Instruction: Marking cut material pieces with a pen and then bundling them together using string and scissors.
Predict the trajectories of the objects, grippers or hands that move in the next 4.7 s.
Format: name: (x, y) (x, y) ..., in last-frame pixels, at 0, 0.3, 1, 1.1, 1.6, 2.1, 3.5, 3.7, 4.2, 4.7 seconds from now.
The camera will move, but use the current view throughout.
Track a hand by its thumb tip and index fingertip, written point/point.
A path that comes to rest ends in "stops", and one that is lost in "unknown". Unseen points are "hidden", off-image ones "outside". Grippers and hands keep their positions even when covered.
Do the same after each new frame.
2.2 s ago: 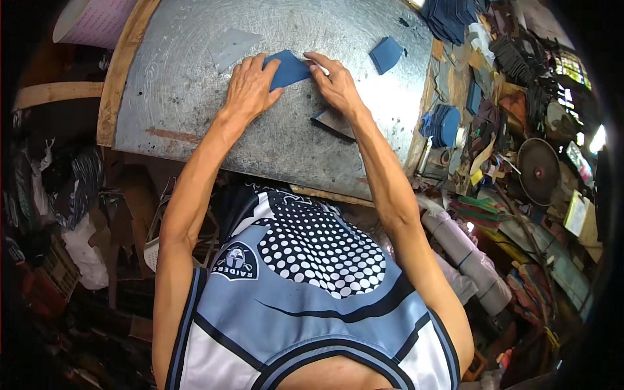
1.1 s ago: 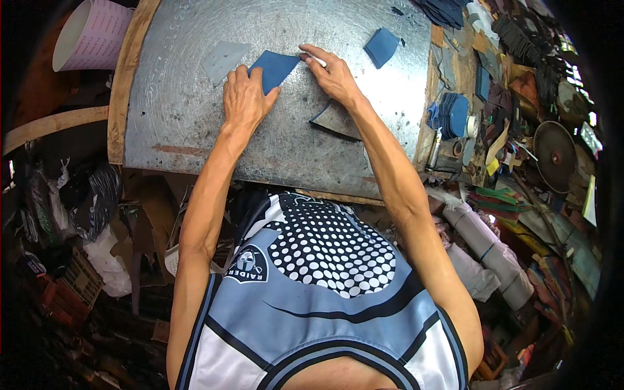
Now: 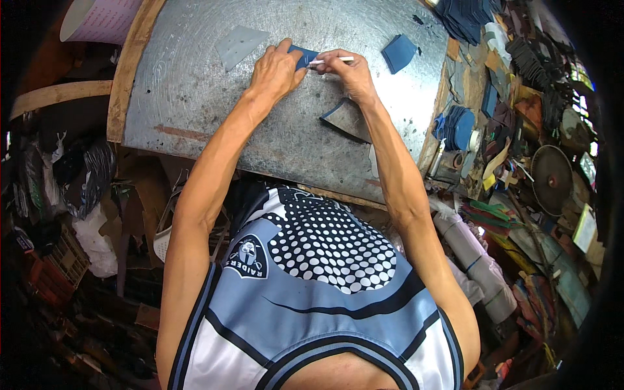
white marking pen: (333, 60) (324, 57) (394, 94) (382, 128) (364, 126) (372, 128) (376, 157) (380, 161) (372, 147) (359, 140)
stack of blue cut pieces: (346, 120) (346, 120) (346, 120) (346, 120) (347, 114) (346, 113) (326, 115) (335, 111) (335, 114) (334, 119)
left hand: (301, 70)/(298, 54) (296, 57)/(298, 42) (312, 82)/(306, 68) (328, 101)/(326, 84) (336, 99)/(350, 86) (338, 94)/(349, 82) (326, 117)/(328, 92) (330, 109)/(333, 99) (325, 107)/(337, 103) (330, 114)/(337, 114)
right hand: (326, 59)/(318, 59) (318, 56)/(311, 56) (383, 92)/(380, 90) (369, 122)/(378, 106) (352, 133)/(365, 103) (354, 133)/(364, 106) (372, 141)/(366, 136) (380, 143)/(366, 137) (360, 131)/(351, 119) (351, 130)/(354, 125)

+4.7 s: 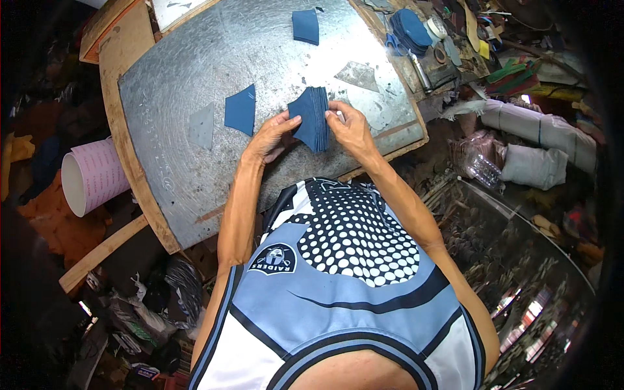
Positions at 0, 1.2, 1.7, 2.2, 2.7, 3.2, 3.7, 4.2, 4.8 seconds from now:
white marking pen: (339, 115) (334, 114) (344, 124) (366, 121) (349, 123) (352, 124) stops
stack of blue cut pieces: (309, 117) (311, 112) (321, 122) (327, 119) (324, 117) (326, 118) stops
left hand: (299, 117)/(307, 112) (300, 112)/(309, 106) (290, 62)/(280, 51) (333, 136)/(318, 115) (329, 131)/(320, 117) (328, 130)/(321, 116) (321, 127)/(325, 111) (325, 125)/(325, 107) (330, 132)/(330, 107)
right hand: (325, 115)/(327, 108) (325, 109)/(331, 100) (333, 122)/(331, 128) (356, 114)/(352, 112) (339, 123)/(337, 119) (343, 124)/(340, 119) stops

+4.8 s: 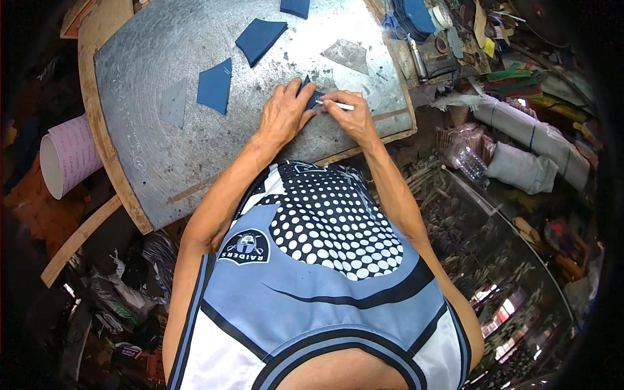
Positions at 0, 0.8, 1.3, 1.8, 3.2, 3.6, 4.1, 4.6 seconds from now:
white marking pen: (338, 104) (336, 105) (371, 93) (333, 111) (320, 117) (315, 121) (313, 117) (334, 130)
stack of blue cut pieces: (311, 97) (306, 97) (299, 100) (303, 103) (221, 83) (219, 83) (214, 85) (214, 85)
stack of blue cut pieces: (260, 40) (260, 40) (260, 40) (260, 40) (260, 40) (260, 40) (273, 32) (301, 89)
left hand: (311, 112)/(313, 86) (301, 100)/(303, 70) (281, 102)/(280, 85) (300, 111)/(298, 96) (214, 74)/(212, 68) (214, 75)/(208, 66) (270, 36)/(255, 28) (302, 80)/(298, 64)
right hand: (329, 102)/(325, 100) (330, 101)/(327, 99) (364, 75)/(348, 86) (325, 104)/(316, 86) (298, 114)/(296, 113) (297, 119)/(294, 120) (297, 115)/(292, 121) (318, 125)/(311, 141)

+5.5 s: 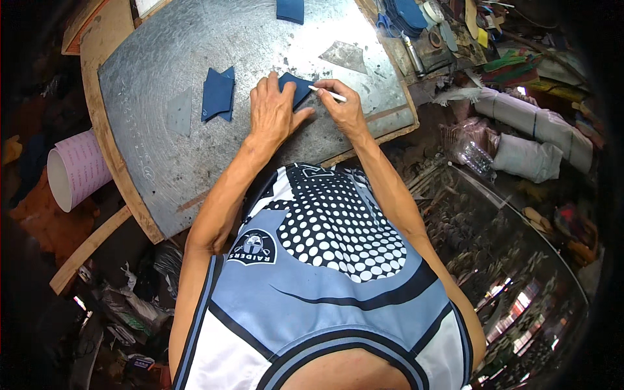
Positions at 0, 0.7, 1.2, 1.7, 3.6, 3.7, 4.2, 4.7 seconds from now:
white marking pen: (329, 94) (335, 93) (328, 95) (325, 93) (317, 77) (327, 80) (341, 131) (336, 119)
stack of blue cut pieces: (295, 90) (302, 88) (301, 89) (298, 90) (297, 84) (295, 89) (318, 124) (301, 116)
left hand: (300, 103)/(290, 85) (301, 98)/(302, 79) (299, 95)/(300, 75) (292, 95)/(300, 72) (300, 96)/(295, 58) (297, 89)/(286, 55) (315, 130)/(316, 116) (291, 119)/(293, 103)
right hand: (321, 91)/(317, 88) (324, 91)/(318, 90) (319, 93)/(315, 91) (317, 87)/(312, 89) (307, 74)/(304, 89) (308, 81)/(305, 83) (336, 128)/(329, 108) (319, 119)/(318, 104)

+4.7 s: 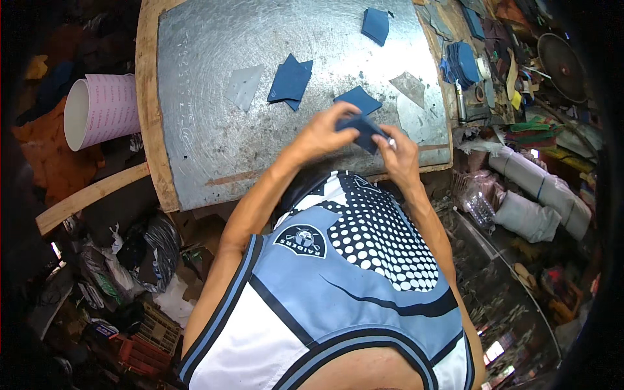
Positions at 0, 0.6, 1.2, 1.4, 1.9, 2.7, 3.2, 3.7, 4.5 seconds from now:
white marking pen: (391, 142) (375, 141) (377, 145) (387, 142) (387, 144) (382, 113) (395, 112) (385, 117) (382, 117)
stack of blue cut pieces: (363, 131) (284, 77) stops
stack of blue cut pieces: (358, 100) (358, 100) (358, 100) (358, 100) (358, 100) (369, 108) stops
left hand: (352, 130)/(356, 115) (272, 67)/(271, 61) (276, 69)/(274, 64) (281, 69)/(264, 55) (293, 98)/(271, 71) (362, 114)/(364, 98) (361, 112)/(364, 95) (360, 112)/(366, 96) (359, 108)/(368, 91)
right hand: (376, 138)/(378, 124) (360, 136)/(354, 133) (364, 137)/(356, 136) (375, 134)/(363, 136) (396, 123)/(375, 124) (376, 110)/(375, 105) (386, 109)/(383, 104) (377, 111)/(377, 110) (377, 112)/(375, 111)

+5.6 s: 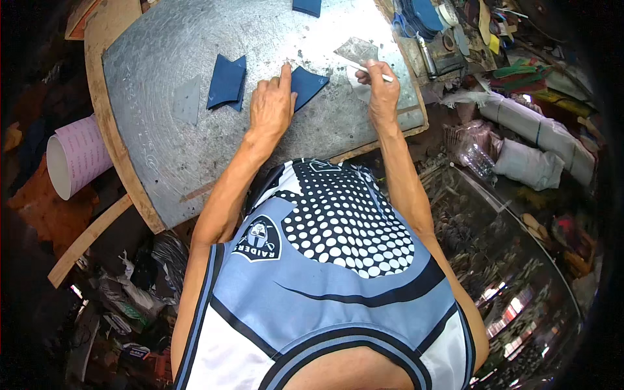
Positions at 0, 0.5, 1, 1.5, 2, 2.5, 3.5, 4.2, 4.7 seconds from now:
white marking pen: (375, 74) (344, 92) (338, 100) (330, 102) (310, 114) (317, 119) hidden (278, 78) (259, 72)
stack of blue cut pieces: (305, 87) (322, 88) (320, 91) (300, 102) (229, 82) (228, 81) (237, 71) (219, 67) hidden
stack of blue cut pieces: (306, 6) (306, 6) (306, 6) (306, 6) (306, 6) (306, 6) outside (234, 81) (227, 76)
left hand: (294, 92)/(290, 65) (309, 99)/(309, 84) (311, 98)/(310, 87) (290, 107)/(291, 93) (216, 76)/(215, 66) (219, 71)/(217, 65) (248, 85)/(214, 62) (233, 84)/(226, 73) (221, 76)/(220, 70)
right hand: (368, 64)/(360, 68) (333, 88)/(326, 71) (330, 95)/(335, 73) (313, 104)/(309, 88) (290, 112)/(288, 108) (299, 117)/(294, 116) (313, 0)/(329, 1) (250, 86)/(254, 85) (238, 81)/(249, 86)

